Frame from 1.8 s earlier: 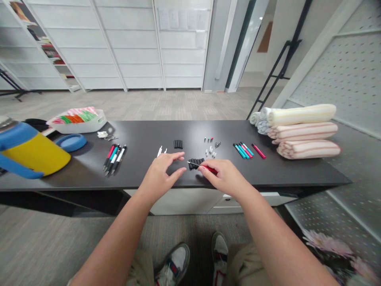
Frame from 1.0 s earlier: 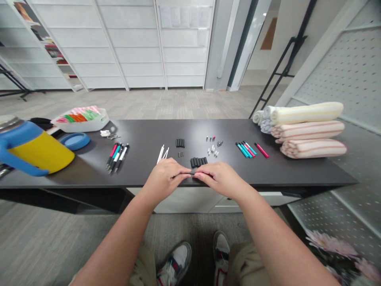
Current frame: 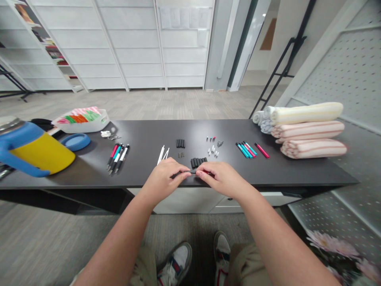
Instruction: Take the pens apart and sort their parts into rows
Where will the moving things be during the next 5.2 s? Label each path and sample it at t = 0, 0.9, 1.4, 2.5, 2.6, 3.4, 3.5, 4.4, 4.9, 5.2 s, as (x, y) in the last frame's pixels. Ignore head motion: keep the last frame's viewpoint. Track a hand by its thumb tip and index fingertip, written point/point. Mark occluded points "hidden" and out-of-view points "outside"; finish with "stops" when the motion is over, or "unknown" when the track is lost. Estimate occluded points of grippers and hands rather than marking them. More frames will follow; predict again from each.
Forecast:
red pen barrel: (207, 174) (208, 175) (208, 174) (208, 173) (208, 173) (211, 169) (211, 168) (212, 168) (215, 167) (215, 166)
black pen tube: (186, 172) (186, 174) (187, 172) (188, 169) (188, 169) (174, 155) (174, 154) (167, 144) (173, 142) (173, 144)
white ink refill: hidden hidden hidden (196, 171) (195, 170) (194, 164) (194, 164) (194, 163) (197, 160) (197, 160)
left hand: (189, 174)/(190, 173) (190, 175)/(190, 175) (191, 177)/(190, 173) (186, 169)/(185, 173) (185, 167)/(184, 171) (170, 154)/(167, 153) (171, 156)/(166, 154) (168, 147)/(164, 151) (173, 143)/(171, 143) (170, 141)/(171, 142)
right hand: (198, 174)/(197, 176) (198, 177)/(197, 178) (198, 176)/(198, 177) (200, 176)/(199, 176) (200, 176)/(199, 176) (203, 170)/(200, 172) (203, 170)/(200, 172) (204, 169)/(201, 172) (207, 167)/(204, 170) (207, 167)/(204, 170)

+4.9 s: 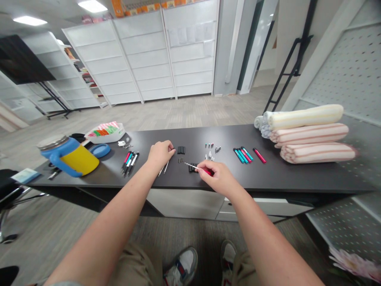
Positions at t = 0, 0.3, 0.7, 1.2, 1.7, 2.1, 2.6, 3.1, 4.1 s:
white ink refill: (191, 165) (191, 165) (191, 166) (189, 168) (187, 172) (191, 167) stops
left hand: (174, 150)/(172, 150) (171, 149)/(173, 149) (172, 148)/(177, 147) (186, 169)/(186, 162) (177, 170)/(179, 171) (148, 159)/(151, 154) (172, 164)/(172, 165) (170, 163)/(171, 163) (180, 156)/(179, 159)

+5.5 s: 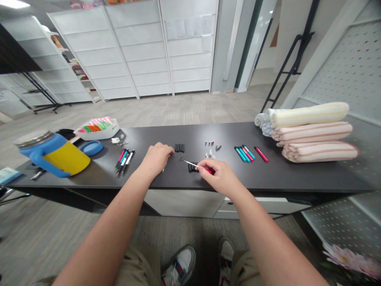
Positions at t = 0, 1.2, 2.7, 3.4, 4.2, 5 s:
left hand: (168, 154)/(174, 155) (173, 158)/(179, 156) (176, 162)/(181, 158) (179, 160)/(183, 156) (175, 159)/(181, 156) (176, 158)/(184, 156)

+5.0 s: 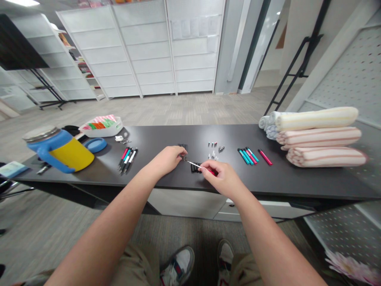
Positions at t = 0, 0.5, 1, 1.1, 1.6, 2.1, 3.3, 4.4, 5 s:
red pen barrel: (211, 170) (211, 170) (212, 171) (211, 171) (212, 169) (190, 178) (201, 169) (190, 166) (209, 159)
white ink refill: (195, 164) (195, 164) (194, 164) (195, 164) (196, 160) (175, 168) (160, 161) (157, 162) (157, 162)
left hand: (179, 157)/(187, 157) (186, 161)/(189, 156) (185, 161)/(189, 157) (185, 161)/(190, 157) (166, 159)/(166, 155) (178, 169)/(179, 167) (161, 166)/(165, 163) (188, 175)/(186, 178) (189, 177)/(189, 176)
right hand: (202, 170)/(201, 174) (202, 170)/(200, 174) (202, 170)/(201, 174) (202, 170)/(201, 174) (202, 168)/(200, 170) (181, 175)/(179, 177) (196, 170)/(195, 164) (186, 169)/(189, 170) (202, 160)/(200, 162)

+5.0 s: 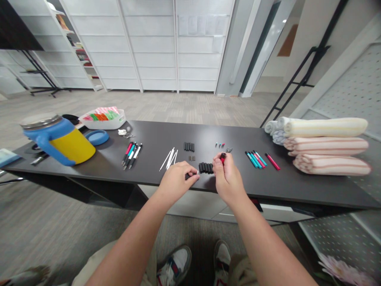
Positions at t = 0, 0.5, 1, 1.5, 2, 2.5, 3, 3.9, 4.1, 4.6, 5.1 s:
red pen barrel: (223, 160) (206, 172) (248, 163) (241, 165) (258, 156) (300, 162) (289, 163) (278, 159) (274, 158) (267, 159) (267, 159)
left hand: (198, 177)/(199, 176) (194, 176)/(197, 178) (198, 172)/(199, 174) (212, 153)/(213, 154) (215, 152)/(217, 153) (209, 148)/(210, 148) (170, 150)/(167, 149) (145, 158)/(143, 160) (144, 157)/(142, 159) (131, 155)/(130, 157) (139, 160)/(135, 160)
right hand: (216, 160)/(212, 162) (198, 173)/(199, 175) (235, 161)/(237, 164) (229, 166)/(231, 167) (244, 158)/(241, 155) (286, 163)/(287, 159) (285, 164)/(284, 165) (281, 160)/(278, 159) (275, 158)/(272, 158) (273, 156)/(272, 157) (273, 155)/(271, 155)

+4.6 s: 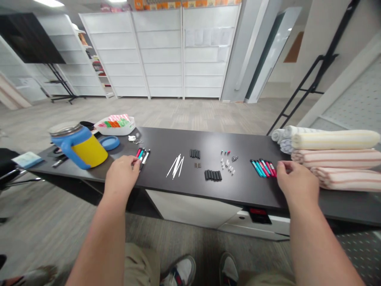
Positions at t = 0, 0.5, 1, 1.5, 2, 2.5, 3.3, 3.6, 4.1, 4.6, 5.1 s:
white pen with black grip: (145, 159) (149, 161) (160, 156) (195, 175) stops
left hand: (140, 161)/(139, 162) (147, 165)/(143, 165) (155, 161)/(155, 159) (186, 176)/(188, 175) (188, 177)/(188, 175) (189, 177)/(190, 175) (187, 172)/(187, 178) (187, 173)/(186, 175) (186, 172)/(186, 174) stops
right hand: (281, 165)/(279, 166) (281, 164)/(279, 164) (244, 170)/(236, 169) (218, 176)/(217, 187) (218, 175)/(218, 184) (219, 172)/(217, 184) (217, 175)/(217, 181) (215, 175)/(213, 182) (213, 178)/(213, 176) stops

